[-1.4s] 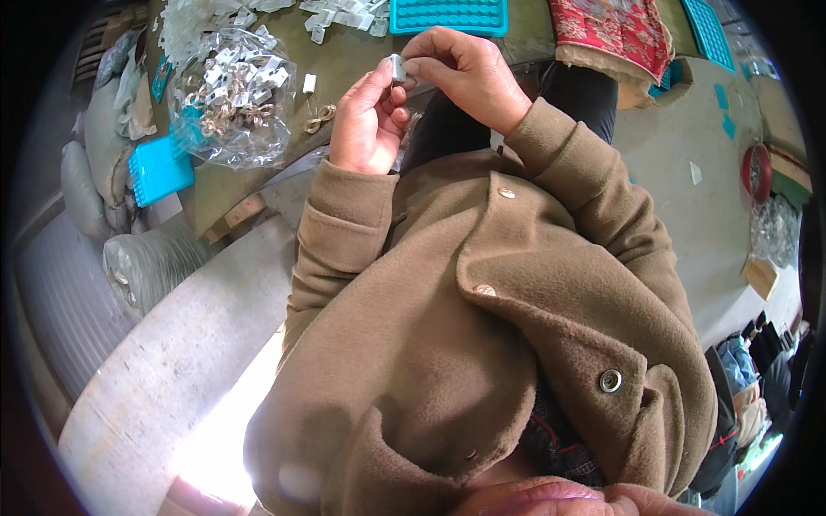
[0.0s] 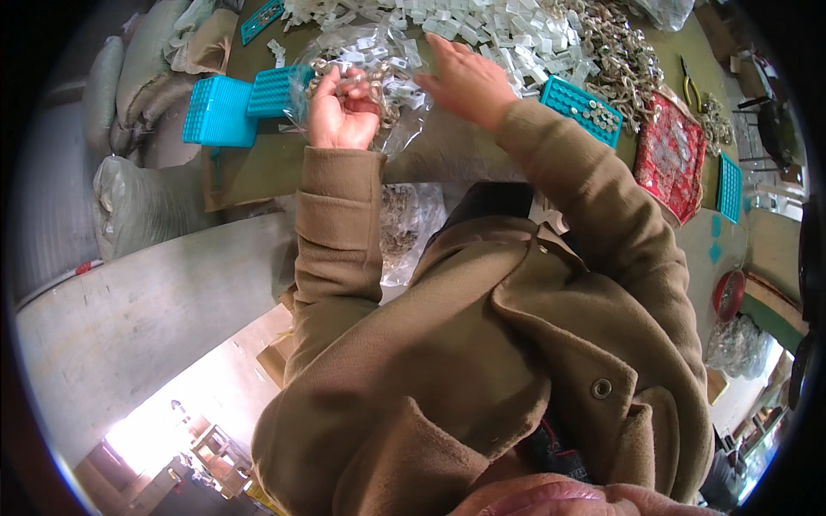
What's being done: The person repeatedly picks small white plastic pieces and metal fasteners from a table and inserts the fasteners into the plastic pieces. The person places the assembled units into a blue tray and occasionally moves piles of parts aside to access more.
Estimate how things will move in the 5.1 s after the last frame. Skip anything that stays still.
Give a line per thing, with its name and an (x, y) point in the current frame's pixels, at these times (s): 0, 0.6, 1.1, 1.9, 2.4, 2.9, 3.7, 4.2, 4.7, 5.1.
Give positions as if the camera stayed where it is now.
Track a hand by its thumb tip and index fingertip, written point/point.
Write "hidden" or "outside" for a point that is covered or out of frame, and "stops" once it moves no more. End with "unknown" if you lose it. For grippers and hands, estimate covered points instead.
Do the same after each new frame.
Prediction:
clear plastic bag of assembled parts: (374, 85) (363, 92) (344, 86) (310, 86) (329, 70) (342, 52) (375, 63) stops
left hand: (332, 68)/(346, 70) (320, 135)/(296, 135) (332, 135)/(302, 123) (261, 121)/(244, 102) (291, 111)/(268, 100) (370, 98)/(351, 72) (461, 84)/(452, 63) (466, 69)/(450, 53) outside outside
right hand: (420, 76)/(433, 42) (399, 46)/(417, 35) (390, 19)/(407, 18) outside outside (461, 18)/(464, 3) (635, 156)/(626, 140) (631, 150)/(624, 138) (625, 146)/(616, 136) (635, 154)/(625, 141)

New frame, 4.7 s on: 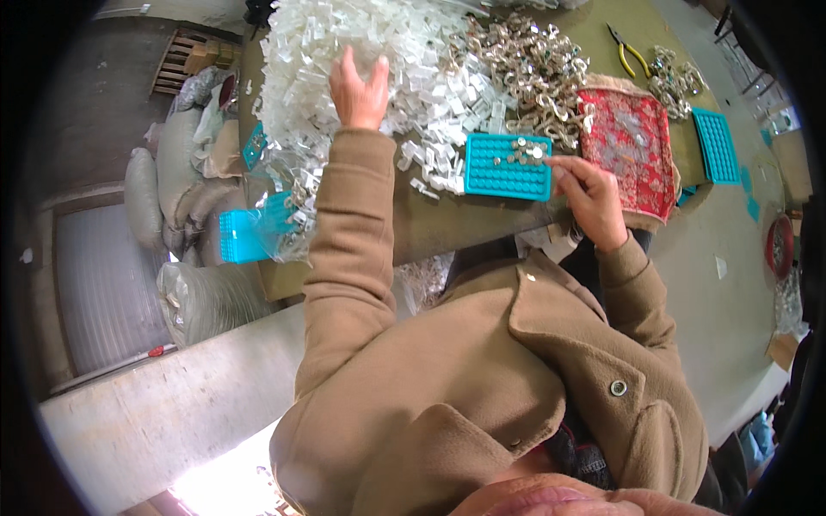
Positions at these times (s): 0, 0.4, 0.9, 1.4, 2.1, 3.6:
handful of white plastic pieces: (361, 54) (372, 36) (393, 114) (447, 78) (389, 151) hidden
left hand: (388, 63)/(351, 50) (395, 51)/(361, 35) (399, 119)/(386, 103) (438, 80)/(414, 49) (416, 150)/(411, 129) (406, 134)/(408, 120)
right hand: (557, 173)/(548, 165) (571, 175)/(559, 166) (572, 196)/(561, 186) (572, 206)/(562, 196) (442, 48)/(448, 50) (416, 139)/(415, 128)

